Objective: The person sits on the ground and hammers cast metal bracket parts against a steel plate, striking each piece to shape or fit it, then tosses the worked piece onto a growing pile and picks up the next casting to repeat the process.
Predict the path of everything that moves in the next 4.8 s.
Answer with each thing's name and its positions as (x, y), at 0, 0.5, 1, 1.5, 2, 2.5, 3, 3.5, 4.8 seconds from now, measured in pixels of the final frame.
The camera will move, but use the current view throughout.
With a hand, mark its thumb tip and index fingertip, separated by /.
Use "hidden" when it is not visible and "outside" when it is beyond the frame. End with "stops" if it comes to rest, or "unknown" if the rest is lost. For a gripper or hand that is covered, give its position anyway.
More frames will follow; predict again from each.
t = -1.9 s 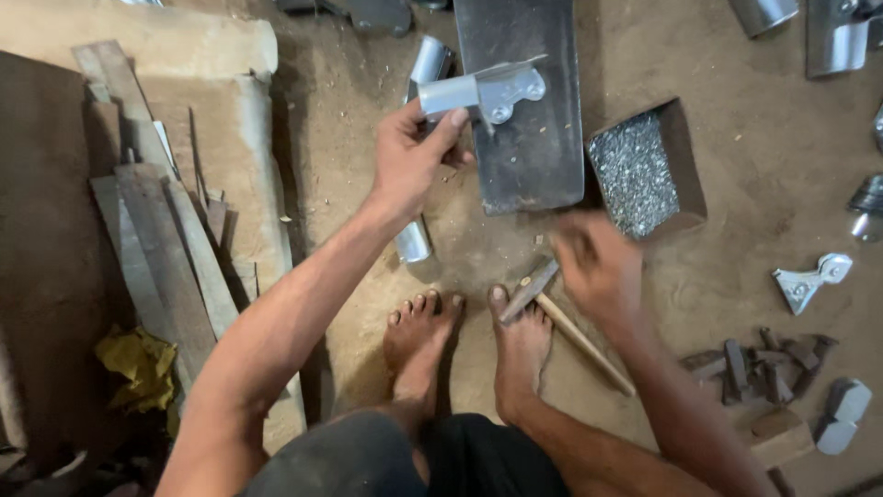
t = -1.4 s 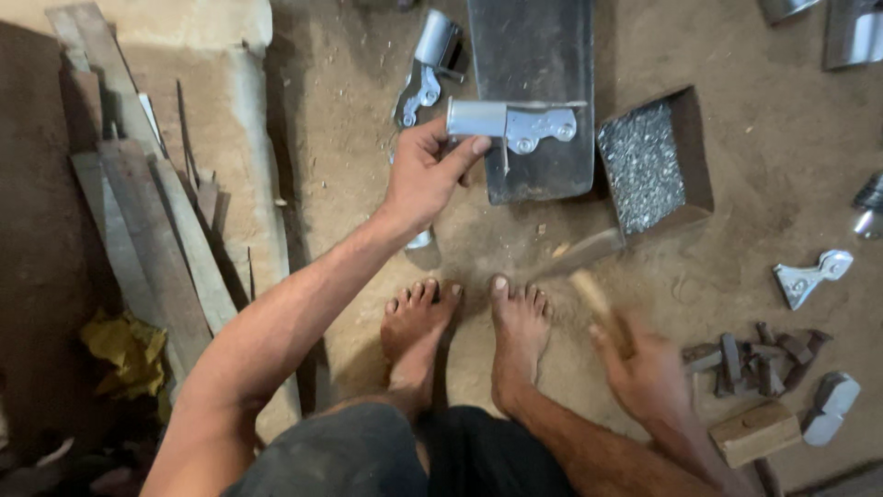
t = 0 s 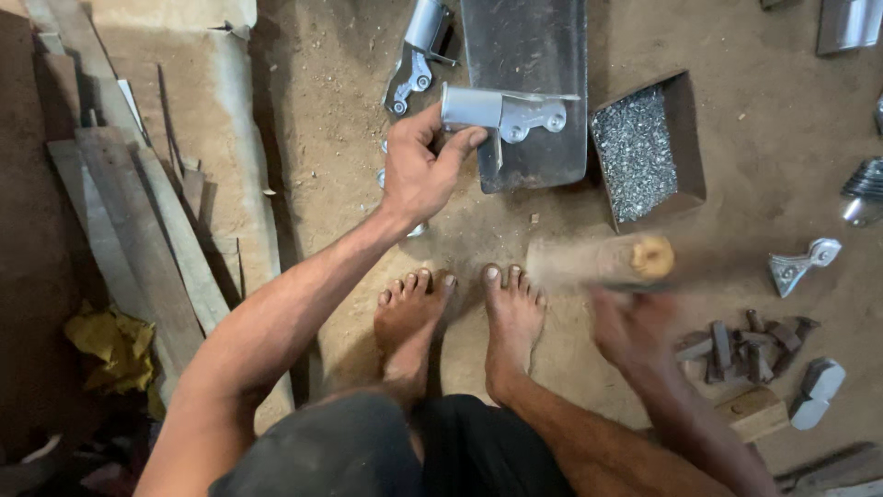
wooden-handled hammer: (628, 269) (562, 249) (512, 311) (512, 311) (512, 311) (519, 266) (504, 265) (505, 236) (491, 217)
silver metal bracket with tube socket: (502, 113) (480, 123) (464, 128) (432, 127) (420, 156) (408, 165) (403, 160) (393, 161) (403, 151)
left hand: (476, 132)/(480, 117) (453, 143)/(457, 130) (450, 142)/(449, 133) (413, 143)/(413, 136) (404, 171)/(403, 160) (391, 178)/(389, 167) (385, 176)/(382, 160) (378, 173)/(373, 158) (382, 164)/(377, 149)
right hand: (601, 279)/(621, 259) (556, 289)/(574, 297) (585, 288)/(589, 292) (505, 173)/(510, 155) (503, 329)/(529, 316) (531, 325)/(542, 314) (516, 294)/(523, 294) (518, 287)/(529, 291) (514, 279)/(523, 290)

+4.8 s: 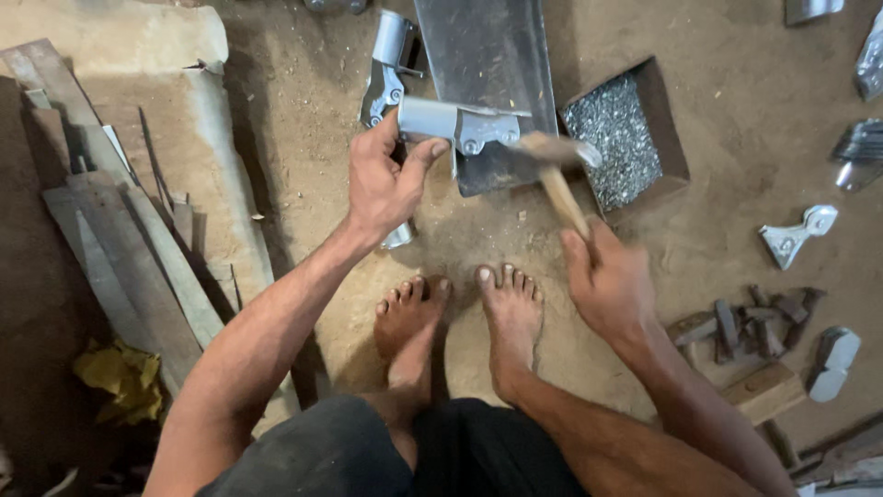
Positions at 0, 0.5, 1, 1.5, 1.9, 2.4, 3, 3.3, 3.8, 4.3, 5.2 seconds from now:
wooden-handled hammer: (560, 186) (552, 285) (552, 285) (578, 266) (679, 166) (700, 125) (779, 146) (665, 245) (732, 237) (670, 254) (870, 182)
silver metal bracket with tube socket: (459, 124) (464, 79) (439, 51) (483, 40) (512, 27) (535, 13) (558, 3) (560, 5) (571, 43) (601, 40) (623, 44)
left hand: (438, 140)/(431, 124) (459, 50)/(444, 66) (440, 14)/(421, 28) (497, 1)/(467, 22) outside/(494, 3) outside outside outside outside outside outside
right hand: (580, 256)/(588, 268) (578, 201)/(592, 180) (512, 141)/(501, 112) (587, 297)/(601, 281) (688, 248)/(691, 252) (698, 204)/(722, 216) (696, 218)/(707, 217) (675, 282)/(689, 272) (695, 124)/(702, 112) (677, 290)/(697, 256) (821, 220)/(827, 217)

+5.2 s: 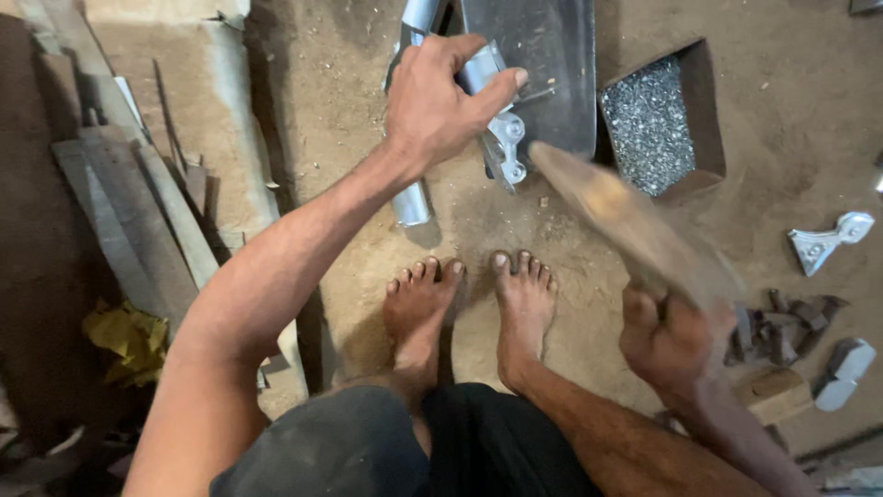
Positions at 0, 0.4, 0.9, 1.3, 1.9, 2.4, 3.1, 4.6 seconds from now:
wooden-handled hammer: (632, 235) (657, 254) (592, 182) (576, 283) (576, 283) (576, 283) (566, 272) (643, 216)
silver metal bracket with tube socket: (499, 110) (498, 97) (495, 95) (450, 88) (364, 75) stops
silver metal bracket with tube socket: (410, 202) (410, 202) (410, 202) (410, 202) (410, 202) (492, 24) (516, 76) (517, 82)
left hand: (515, 78)/(477, 85) (513, 63)/(481, 80) (511, 57)/(479, 67) unknown
right hand: (610, 256)/(623, 254) (644, 282)/(652, 278) (597, 240)/(611, 251) (625, 273)/(618, 265) (594, 249)/(591, 234) (554, 136)/(560, 122) (569, 300)/(588, 289) (617, 240)/(626, 235)

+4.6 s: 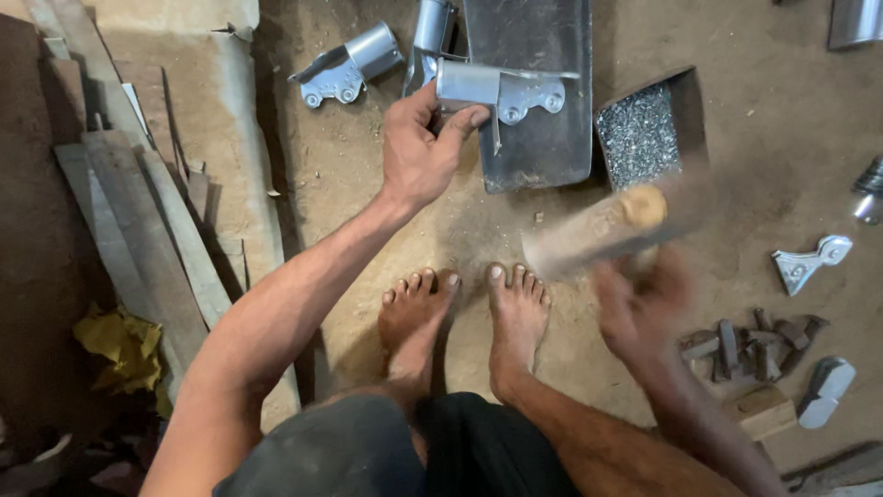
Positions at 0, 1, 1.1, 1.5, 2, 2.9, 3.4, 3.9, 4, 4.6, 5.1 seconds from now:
wooden-handled hammer: (628, 232) (548, 312) (548, 312) (548, 312) (590, 286) (621, 238) (709, 330) (547, 298) stops
silver metal bracket with tube socket: (501, 92) (460, 138) (459, 139) (472, 126) (482, 140) (483, 135) (486, 128) (506, 77) (505, 78) (477, 85) (489, 108)
left hand: (480, 114)/(481, 99) (438, 153)/(437, 144) (437, 146)/(434, 139) (451, 137)/(449, 133) (460, 158)/(461, 144) (462, 150)/(460, 138) (464, 143)/(462, 128) (501, 49)/(477, 62) (509, 48)/(484, 59) (481, 64)/(461, 67) (501, 88)/(475, 85)
right hand: (601, 255)/(610, 251) (568, 273)/(569, 265) (555, 233)/(558, 228) (556, 256)/(582, 239) (590, 337)/(608, 320) (611, 295)/(621, 290) (605, 299)/(616, 288) (590, 300)/(584, 292) (590, 295)/(587, 286) (518, 172)/(526, 146) (556, 329)/(570, 314)

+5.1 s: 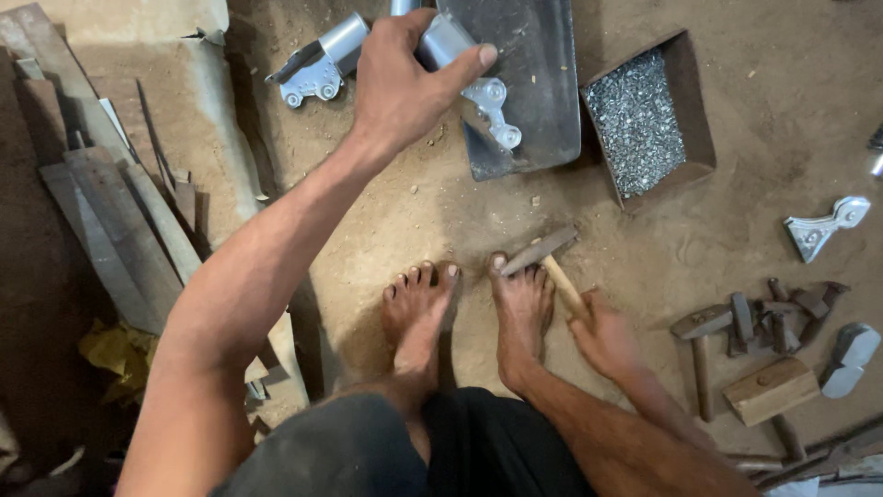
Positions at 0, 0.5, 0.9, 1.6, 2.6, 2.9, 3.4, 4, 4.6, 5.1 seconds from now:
wooden-handled hammer: (557, 277) (595, 203) (575, 178) (619, 211) (560, 268) (538, 280) (538, 280) (538, 280) (563, 246) (556, 212)
silver metal bracket with tube socket: (470, 81) (472, 78) (477, 76) (478, 77) (471, 82) (433, 112) (434, 119) (442, 115) (463, 116) (461, 118)
left hand: (484, 58)/(457, 59) (492, 61)/(452, 63) (495, 60)/(463, 56) (497, 60)/(461, 60) (483, 65)/(451, 45) (466, 93)/(440, 64) (463, 102)/(446, 79) (445, 80)/(426, 98) (472, 88)/(448, 74) (464, 90)/(441, 69)
right hand: (568, 316)/(582, 298) (599, 256)/(617, 249) (603, 260)/(616, 260) (609, 265)/(613, 261) (576, 293)/(588, 288) (620, 189)/(627, 176) (674, 156)/(665, 152) (505, 174)/(513, 145) (571, 300)/(587, 283) (546, 252)/(563, 254)

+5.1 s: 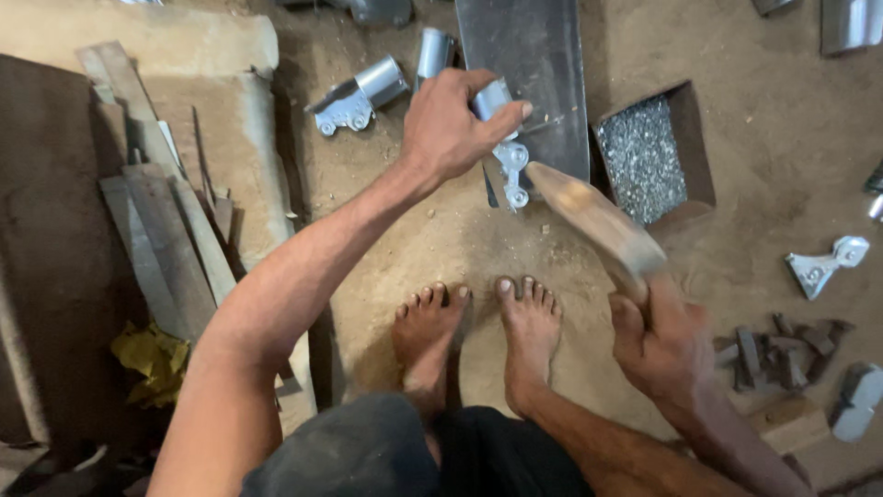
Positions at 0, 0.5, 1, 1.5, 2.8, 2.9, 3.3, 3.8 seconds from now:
wooden-handled hammer: (607, 237) (574, 200) (717, 314) (582, 272) (547, 259) stops
silver metal bracket with tube socket: (505, 141) (503, 142) (502, 143) (491, 144) outside stops
left hand: (525, 108)/(497, 89) (522, 114)/(493, 105) (523, 112)/(492, 101) (500, 107)/(490, 121) (302, 56)/(280, 3) (333, 122)/(317, 75) (382, 227)/(368, 199) (424, 160)/(341, 103)
right hand: (604, 278)/(620, 281) (598, 270)/(615, 273) (617, 301)/(628, 295) (593, 302)/(611, 309) (588, 201)/(622, 148) (587, 200)/(620, 148) (572, 198)/(603, 145) (561, 157)/(584, 93)

